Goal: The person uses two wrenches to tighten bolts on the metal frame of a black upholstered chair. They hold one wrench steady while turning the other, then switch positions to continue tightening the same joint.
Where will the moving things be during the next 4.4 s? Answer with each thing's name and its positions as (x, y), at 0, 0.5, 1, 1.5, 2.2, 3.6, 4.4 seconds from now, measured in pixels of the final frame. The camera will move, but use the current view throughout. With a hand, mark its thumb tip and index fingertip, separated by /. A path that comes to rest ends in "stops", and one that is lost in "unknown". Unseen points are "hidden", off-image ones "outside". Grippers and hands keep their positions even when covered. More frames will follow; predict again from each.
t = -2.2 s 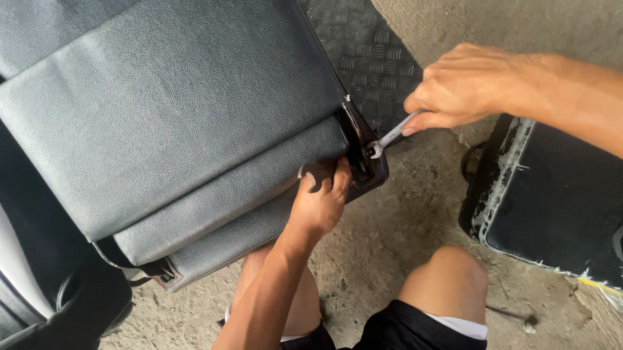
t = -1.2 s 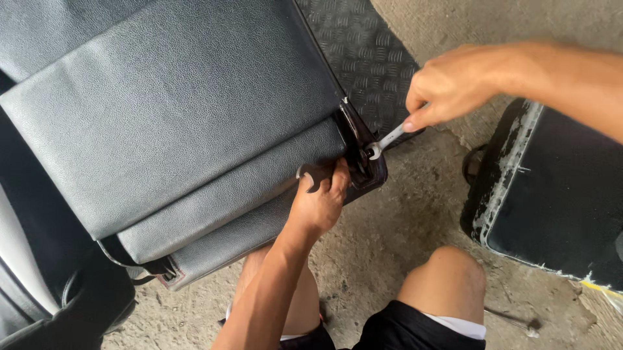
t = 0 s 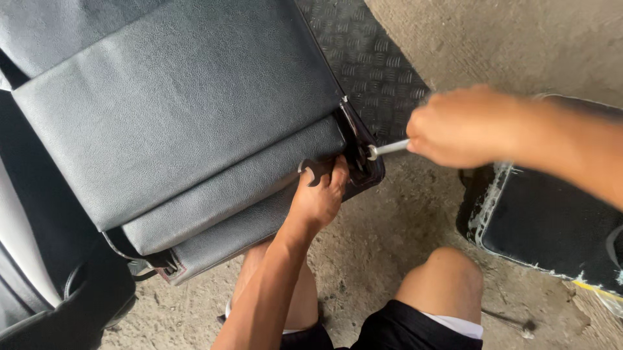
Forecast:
silver open-end wrench: (402, 146) (422, 164) (391, 137) (394, 161) (384, 169) (394, 136) (394, 136)
right hand: (415, 148)/(430, 150) (432, 171)/(457, 184) (403, 129)/(420, 126) (419, 171)/(422, 166) (393, 175)/(403, 196) (394, 146)/(416, 136) (397, 145)/(422, 138)

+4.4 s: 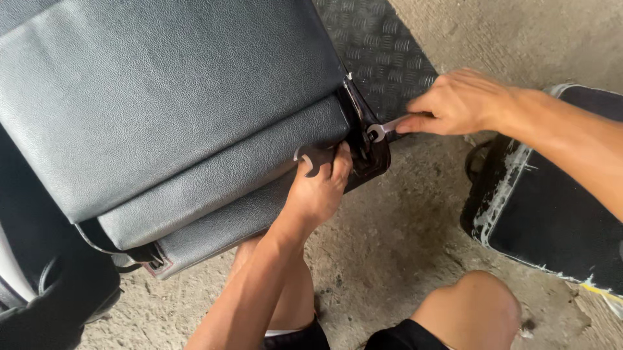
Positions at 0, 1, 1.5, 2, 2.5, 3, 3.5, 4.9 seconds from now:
silver open-end wrench: (400, 122) (401, 120) (400, 200) (387, 181) (394, 176) (401, 194) (424, 171) (421, 175)
dark open-end wrench: (323, 157) (316, 164) (319, 156) (331, 151) (335, 154) (322, 145) stops
left hand: (336, 181)/(340, 150) (335, 181)/(338, 150) (337, 180)/(340, 148) (345, 175)/(348, 145) (350, 176)/(353, 146) (339, 163)/(344, 138) (340, 159)/(344, 136) (345, 169)/(347, 139)
right hand: (404, 132)/(431, 126) (397, 132)/(417, 116) (405, 188)/(388, 196) (389, 167)/(380, 169) (389, 157)/(381, 161) (382, 151)/(373, 173) (433, 186)/(418, 165) (427, 182)/(432, 175)

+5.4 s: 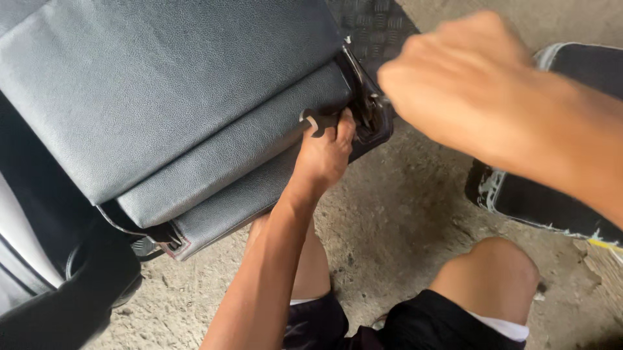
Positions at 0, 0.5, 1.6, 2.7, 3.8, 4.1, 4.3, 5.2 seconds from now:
silver open-end wrench: (384, 100) hidden (398, 147) hidden (434, 91) (389, 99) hidden hidden
dark open-end wrench: (326, 121) (327, 118) (323, 119) (315, 113) (326, 117) (321, 114) (322, 113) (313, 109)
left hand: (349, 142)/(346, 113) (345, 141)/(344, 112) (340, 132)/(343, 110) (347, 133)/(348, 117) (344, 136)/(344, 112) (347, 118)/(350, 118) (349, 117)/(355, 122) (349, 119)/(355, 111)
right hand: (423, 90)/(430, 100) (394, 91)/(395, 91) (403, 156)/(408, 141) (371, 124)/(369, 110) (448, 121)/(444, 94) (434, 102)/(434, 105) (395, 83)/(397, 86) (370, 131)/(366, 119)

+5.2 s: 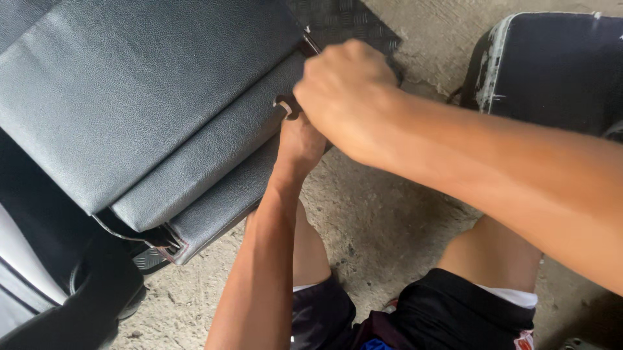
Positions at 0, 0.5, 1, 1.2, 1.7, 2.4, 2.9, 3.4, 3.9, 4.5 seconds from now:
silver open-end wrench: hidden (373, 120) (376, 114) (377, 106) (375, 85) (359, 58) (372, 66) (366, 58) (374, 66) hidden
dark open-end wrench: (291, 105) (299, 107) (298, 101) (301, 99) (300, 101) (297, 127) (292, 123) (297, 127) (301, 125) (296, 119)
left hand: (326, 110)/(331, 101) (329, 109)/(332, 105) (321, 107)/(322, 96) (318, 111)/(316, 93) (320, 97)/(325, 118) (317, 143)/(314, 119) (313, 133)/(312, 114) (317, 138)/(316, 114) (325, 141)/(320, 114) (318, 128)/(317, 112)
right hand: (343, 112)/(338, 102) (386, 137)/(386, 122) (391, 130)/(391, 119) (391, 116)/(396, 115) (372, 82)/(390, 90) outside/(353, 15) (385, 61)/(393, 46) (389, 32)/(384, 26) (384, 64)/(396, 45) (368, 60)/(369, 53)

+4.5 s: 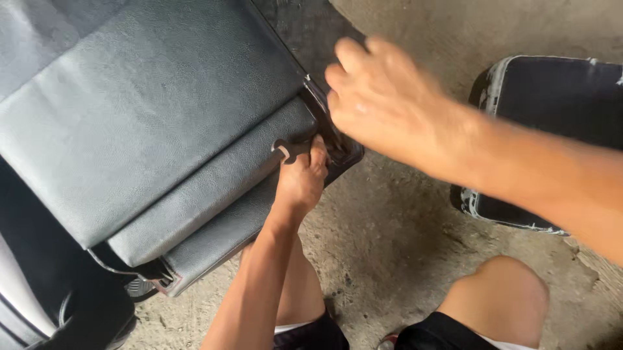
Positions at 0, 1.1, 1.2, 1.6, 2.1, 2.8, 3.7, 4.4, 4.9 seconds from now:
silver open-end wrench: hidden (398, 148) (386, 136) (385, 147) (384, 157) (398, 203) (388, 226) (347, 162) (396, 218)
dark open-end wrench: (297, 149) (305, 140) (304, 139) (304, 138) (302, 140) (303, 134) (345, 240) (287, 155) (309, 149)
left hand: (319, 158)/(318, 142) (322, 153)/(325, 135) (318, 156)/(320, 134) (320, 143)/(320, 151) (324, 143)/(328, 146) (320, 137)/(319, 136) (348, 233)/(349, 240) (303, 141)/(303, 153) (317, 131)/(312, 146)
right hand: (367, 108)/(367, 101) (411, 158)/(407, 147) (400, 145)/(405, 143) (351, 109)/(351, 107) (396, 177)/(393, 160) (393, 214)/(390, 222) (373, 238)/(366, 243) (360, 187)/(359, 161) (396, 233)/(398, 214)

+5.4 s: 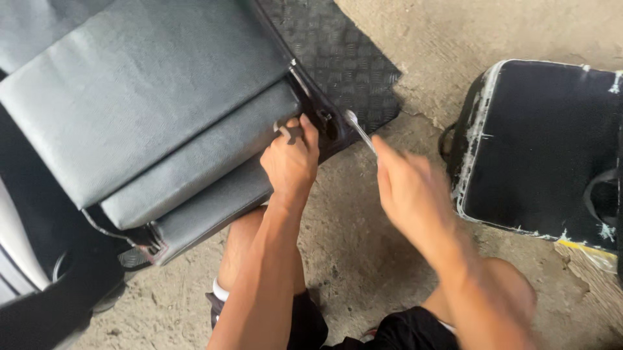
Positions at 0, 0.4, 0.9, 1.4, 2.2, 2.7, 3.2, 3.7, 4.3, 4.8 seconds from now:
silver open-end wrench: (371, 145) hidden hidden hidden (360, 126) (358, 114) (355, 105) (332, 83) (352, 123) (367, 152)
dark open-end wrench: (292, 131) (298, 129) (298, 131) (299, 131) (302, 135) (302, 147) (304, 158) (307, 163) (310, 150) (306, 149)
left hand: (305, 118)/(302, 132) (309, 116)/(307, 130) (311, 118)/(308, 129) (315, 116)/(308, 131) (315, 118)/(309, 132) (316, 126)/(309, 138) (317, 131)/(309, 146) (324, 138)/(310, 146) (329, 133)/(313, 139) (325, 131)/(312, 138)
right hand: (381, 166)/(379, 147) (353, 102)/(348, 100) (348, 117)/(349, 117) (361, 123)/(355, 120) (367, 135)/(381, 143) (355, 112)/(369, 105) (354, 91)/(357, 91) (314, 41)/(329, 42) (381, 96)/(375, 90) (374, 164)/(374, 166)

